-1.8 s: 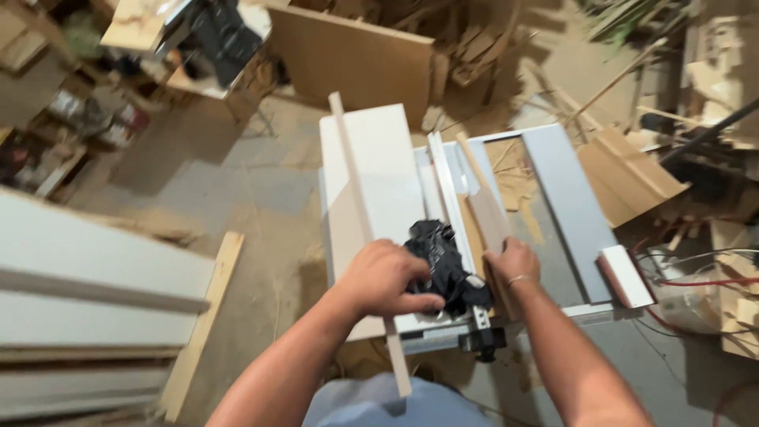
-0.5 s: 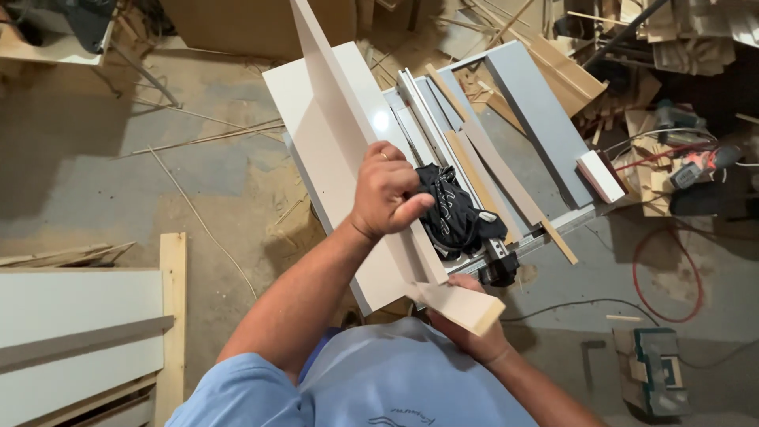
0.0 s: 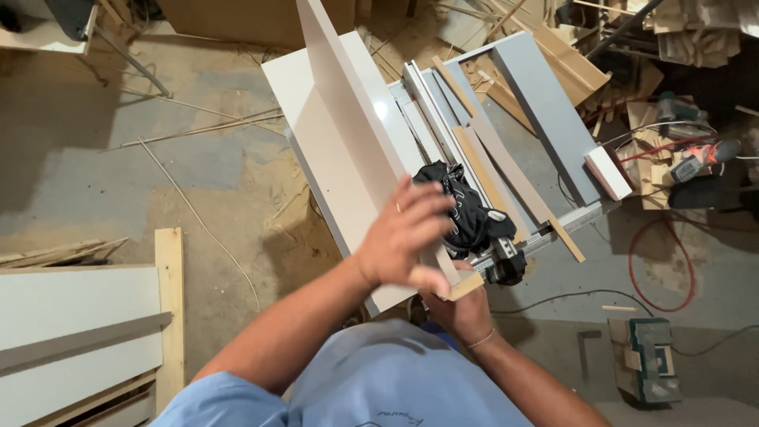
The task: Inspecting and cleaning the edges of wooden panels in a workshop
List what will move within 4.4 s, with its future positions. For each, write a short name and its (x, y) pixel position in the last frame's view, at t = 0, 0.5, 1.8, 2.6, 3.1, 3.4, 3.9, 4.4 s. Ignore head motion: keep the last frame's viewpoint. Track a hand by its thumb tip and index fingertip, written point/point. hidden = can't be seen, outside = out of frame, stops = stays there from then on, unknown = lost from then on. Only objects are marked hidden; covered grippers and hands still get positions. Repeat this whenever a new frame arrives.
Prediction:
large beige wooden panel: (365, 142) (383, 155) (382, 156) (386, 160) (386, 155) (386, 155) (385, 154) (388, 140)
short beige wooden strip: (460, 285) (448, 291) (461, 302) (448, 311) (461, 302) (466, 302) (464, 300) (449, 298)
left hand: (450, 294)/(449, 230) (472, 291)/(465, 241) (461, 286)/(456, 239) (459, 274)/(459, 241) (463, 278)/(460, 233) (462, 279)/(457, 235) (463, 280)/(458, 236) (466, 313)/(458, 234)
right hand: (422, 285)/(444, 257) (431, 290)/(426, 272) (438, 285)/(434, 279) (437, 277)/(439, 274) (416, 287)/(418, 281) (415, 282)/(415, 275) (418, 287)/(414, 281) (445, 280)/(435, 273)

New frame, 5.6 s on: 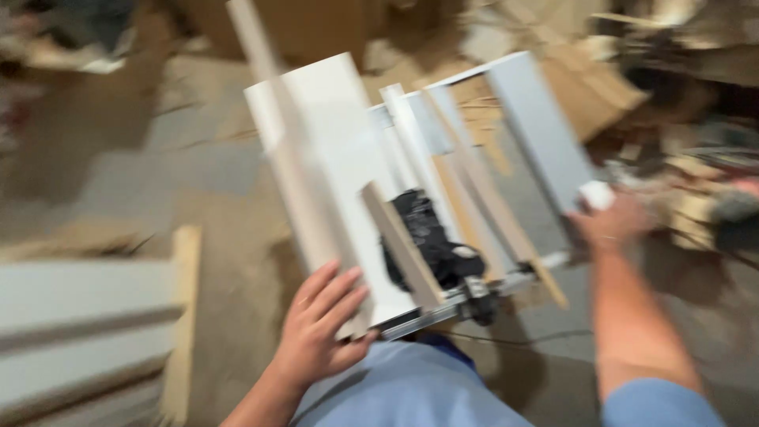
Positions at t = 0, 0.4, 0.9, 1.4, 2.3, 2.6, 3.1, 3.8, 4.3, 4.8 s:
large beige wooden panel: (299, 172) (307, 191) (286, 170) (275, 155) (276, 157) (274, 157) (277, 156) (278, 156) (282, 158) (281, 162)
white sanding block with sandpaper: (596, 198) (597, 200) (449, 304) (349, 364) (344, 370) (356, 375) (353, 368) stops
left hand: (375, 333)/(365, 289) (370, 335)/(368, 286) (336, 347)/(358, 290) (325, 333)/(326, 294) (320, 330)/(318, 295) (321, 329)/(316, 296) (325, 331)/(318, 296) (327, 331)/(321, 295) (332, 340)/(324, 298) (334, 345)/(326, 296)
right hand: (566, 212)/(602, 197) (584, 211)/(610, 198) (429, 322)/(457, 296) (344, 372)/(389, 361) (340, 380)/(384, 368) (350, 386)/(393, 373) (349, 373)/(389, 362) (354, 376)/(397, 371) (353, 378)/(396, 367) (351, 373)/(394, 365)

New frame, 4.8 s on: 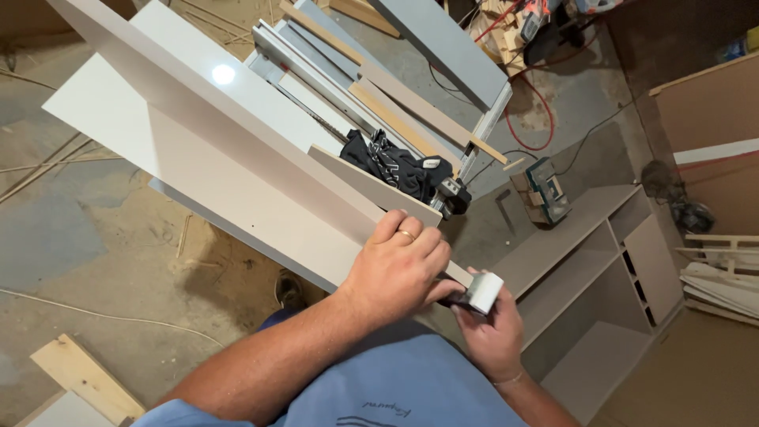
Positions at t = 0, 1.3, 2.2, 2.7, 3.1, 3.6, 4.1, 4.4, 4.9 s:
large beige wooden panel: (267, 164) (270, 162) (254, 155) (265, 149) (275, 155) (330, 166) (374, 174) (397, 169) (307, 178)
white sanding block with sandpaper: (478, 293) (482, 280) (483, 279) (460, 267) (483, 255) (476, 142) (427, 113) (438, 121) (438, 121)
left hand: (468, 288)/(429, 258) (460, 284)/(433, 254) (460, 284)/(433, 250) (458, 282)/(435, 250) (480, 270)/(437, 252) (490, 260)/(466, 258) (516, 263)/(473, 256) (548, 285)/(483, 245) (388, 193)/(348, 138)
right hand: (454, 304)/(481, 271) (458, 296)/(485, 262) (455, 297)/(483, 263) (441, 288)/(461, 258) (469, 273)/(492, 246) (476, 160)/(482, 134) (428, 126)/(437, 102) (438, 165)/(430, 136) (382, 237)/(363, 215)

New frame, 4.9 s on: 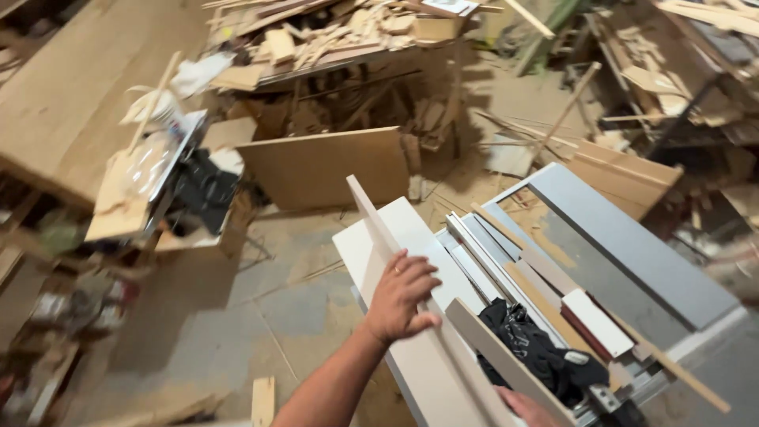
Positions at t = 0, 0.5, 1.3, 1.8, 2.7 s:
large beige wooden panel: (427, 314) (421, 308) (420, 309) (450, 371) (481, 386)
left hand: (436, 325)/(440, 285) (320, 161)/(344, 164) (325, 181)/(355, 195) (385, 212)/(383, 237) unknown
right hand: (500, 417)/(493, 386) outside/(498, 406) outside outside outside

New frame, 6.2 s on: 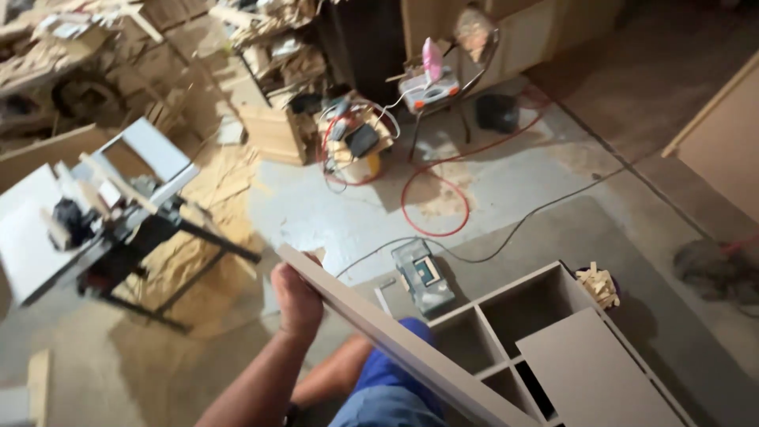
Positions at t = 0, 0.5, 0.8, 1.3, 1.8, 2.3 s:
large beige wooden panel: (409, 350) (408, 400) outside outside outside outside
left hand: (283, 256)/(317, 275) (207, 379)/(240, 383) outside outside outside outside

